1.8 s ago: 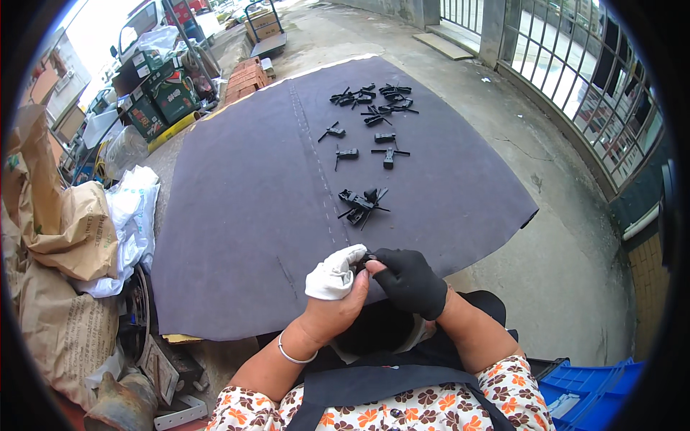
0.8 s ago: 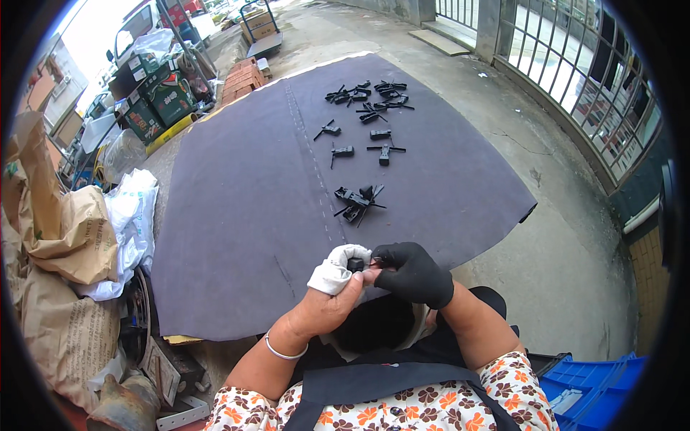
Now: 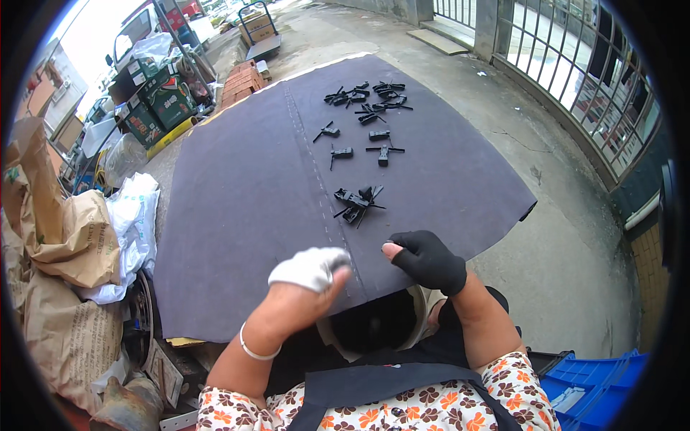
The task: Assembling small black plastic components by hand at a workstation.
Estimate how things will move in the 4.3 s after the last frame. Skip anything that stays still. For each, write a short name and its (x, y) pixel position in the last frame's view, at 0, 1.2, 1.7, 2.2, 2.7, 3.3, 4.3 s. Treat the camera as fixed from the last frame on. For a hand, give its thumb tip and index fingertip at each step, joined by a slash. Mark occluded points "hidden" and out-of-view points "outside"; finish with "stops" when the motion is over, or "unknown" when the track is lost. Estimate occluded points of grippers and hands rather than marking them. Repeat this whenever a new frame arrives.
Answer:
black plastic part: hidden (357, 252) (359, 259) (343, 254) (344, 257) (355, 266) (366, 279)
left hand: (349, 271)/(350, 252) (354, 251)/(351, 233) (364, 269)/(362, 248) (351, 265)/(345, 243) (346, 263)/(351, 237) (361, 279)/(367, 263) (348, 279)/(379, 268)
right hand: (384, 254)/(388, 262) (362, 274)/(367, 266) (369, 262)/(365, 259) (372, 265)/(367, 258) (375, 275)/(374, 264) (368, 274)/(368, 269) (391, 262)/(391, 256)

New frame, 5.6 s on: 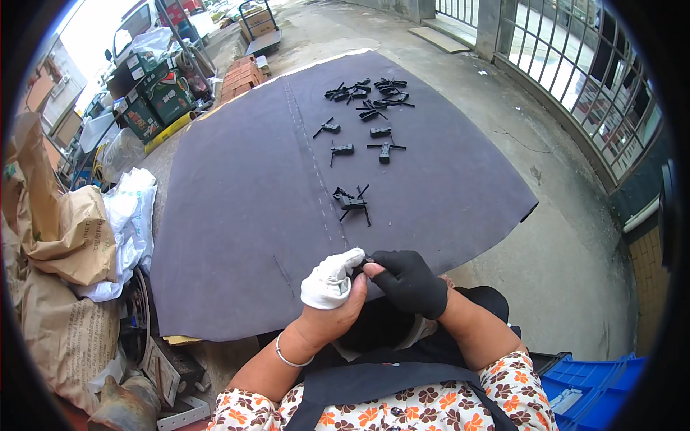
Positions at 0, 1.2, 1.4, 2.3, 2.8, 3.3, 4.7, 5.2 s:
black plastic part: (359, 266) (356, 272) (372, 310) hidden hidden hidden hidden hidden
black plastic part: (354, 204) (354, 204) (354, 204) (366, 245) (382, 251) (376, 243) (358, 256) (346, 282)
left hand: (361, 275)/(358, 254) (363, 284)/(366, 270) (362, 289)/(358, 264) (366, 249)/(365, 237) (373, 252)/(376, 240) (374, 255)/(374, 236) (363, 267)/(370, 249) (352, 293)/(356, 274)
right hand: (369, 267)/(366, 266) (368, 275)/(370, 273) (382, 279)/(387, 282) (373, 260)/(374, 253) (374, 258)/(386, 252) (380, 253)/(377, 248) (375, 267)/(374, 258) (355, 285)/(348, 280)

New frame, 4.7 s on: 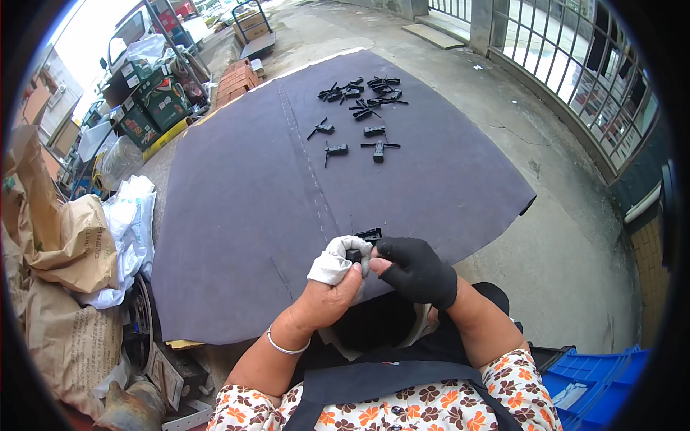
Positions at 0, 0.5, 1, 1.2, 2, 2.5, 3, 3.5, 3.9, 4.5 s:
black plastic part: (354, 255) (342, 282) hidden hidden hidden hidden hidden hidden hidden hidden
black plastic part: (370, 235) (370, 235) (371, 235) (367, 244) (355, 257) (356, 264) (353, 259) (353, 264) (357, 303) hidden
left hand: (360, 267)/(366, 248) (349, 292)/(353, 273) (358, 295)/(362, 274) (348, 266)/(354, 244) (359, 269)/(359, 253) (358, 268)/(357, 252) (355, 266)/(360, 242) (359, 275)/(363, 260) (356, 311)/(359, 282) (401, 109)/(391, 87)
right hand: (372, 266)/(371, 257) (352, 284)/(346, 280) (374, 248)/(376, 230) (376, 252)/(374, 232) (367, 263)/(367, 264) (365, 263)/(361, 262) (370, 267)/(369, 254) (362, 269)/(358, 270) (373, 278)/(377, 279) (382, 271)/(387, 274)

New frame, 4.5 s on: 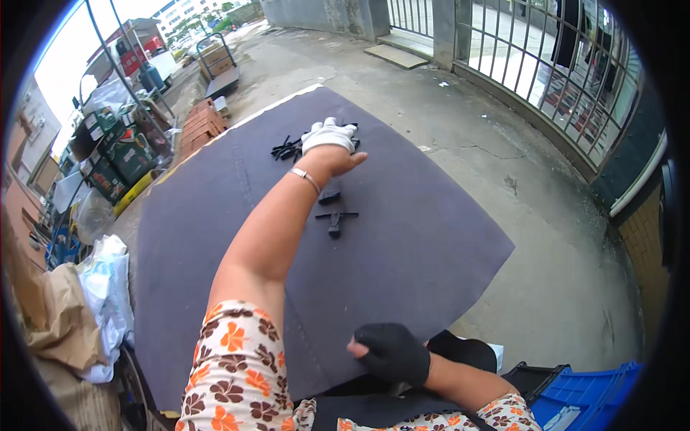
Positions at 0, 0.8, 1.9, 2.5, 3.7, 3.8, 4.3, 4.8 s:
black plastic part: hidden (317, 129) (317, 129) hidden (334, 390) (335, 393) (333, 392) (317, 385)
cluster of black plastic parts: (287, 150) (287, 150) (291, 249) (285, 255) stops
left hand: (361, 156)/(350, 131) (332, 219)/(326, 211) (301, 216)/(310, 206) (303, 176)/(314, 175) (328, 379)/(341, 351) (329, 384)/(345, 357) (328, 385)/(340, 351) (326, 378)/(327, 346)
right hand: (350, 347)/(357, 346) (360, 351)/(365, 352) (358, 353)/(363, 353) (353, 356)/(356, 353) (343, 363)/(331, 353) (349, 353)/(338, 346) (355, 296)/(365, 282) (333, 368)/(327, 367)

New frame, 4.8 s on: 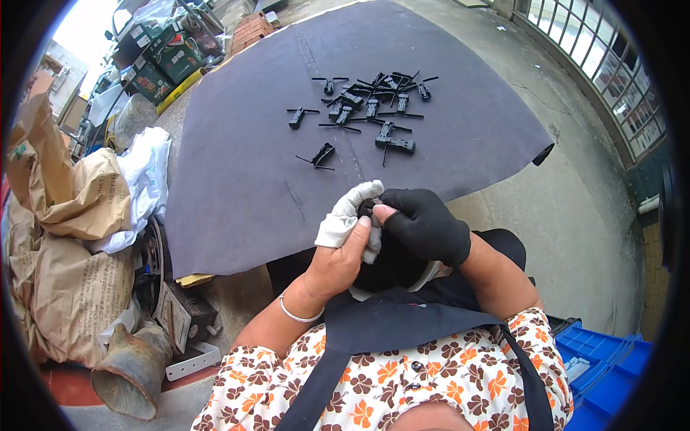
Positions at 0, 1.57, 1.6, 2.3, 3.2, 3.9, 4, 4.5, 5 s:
black plastic part: (401, 144) (401, 144) (401, 144) (401, 144) (401, 144) (375, 213) (371, 197) (373, 199) (350, 192)
left hand: (370, 223)/(376, 190) (345, 206)/(374, 186) (345, 207)/(375, 187) (352, 211)/(380, 192) (378, 230)/(393, 211) (366, 200)/(379, 192) (370, 199)/(373, 186) (375, 210)/(374, 189) (360, 202)/(352, 180)
right hand: (380, 210)/(372, 215) (382, 212)/(377, 222) (381, 210)/(376, 222) (382, 213)/(382, 233) (411, 171)/(415, 167) (391, 215)/(380, 197) (379, 221)/(376, 204) (384, 202)/(385, 206) (384, 204)/(383, 203)

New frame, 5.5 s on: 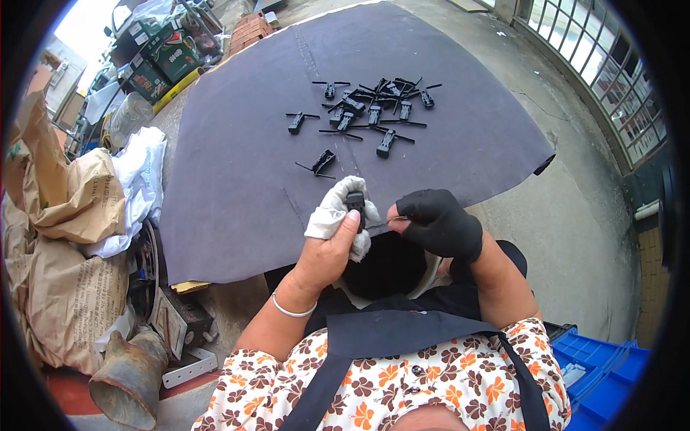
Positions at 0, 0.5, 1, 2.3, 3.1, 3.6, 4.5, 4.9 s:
black plastic part: (386, 142) (386, 142) (386, 142) (386, 142) (386, 142) (386, 142) (386, 165) (391, 159)
black plastic part: (323, 162) (323, 162) (323, 162) (376, 206) (366, 199) (373, 208) hidden hidden
left hand: (358, 213)/(361, 185) (373, 226)/(377, 206) (372, 239)/(368, 204) (377, 217)/(376, 195) (370, 211)/(373, 184) (378, 215)/(383, 199) (384, 174)/(387, 159) (387, 192)/(386, 164)
right hand: (393, 223)/(390, 216) (385, 224)/(385, 224) (396, 216)/(399, 224) (384, 209)/(382, 214) (391, 218)/(389, 208) (385, 211)/(384, 216) (415, 175)/(425, 183) (410, 150)/(412, 136)

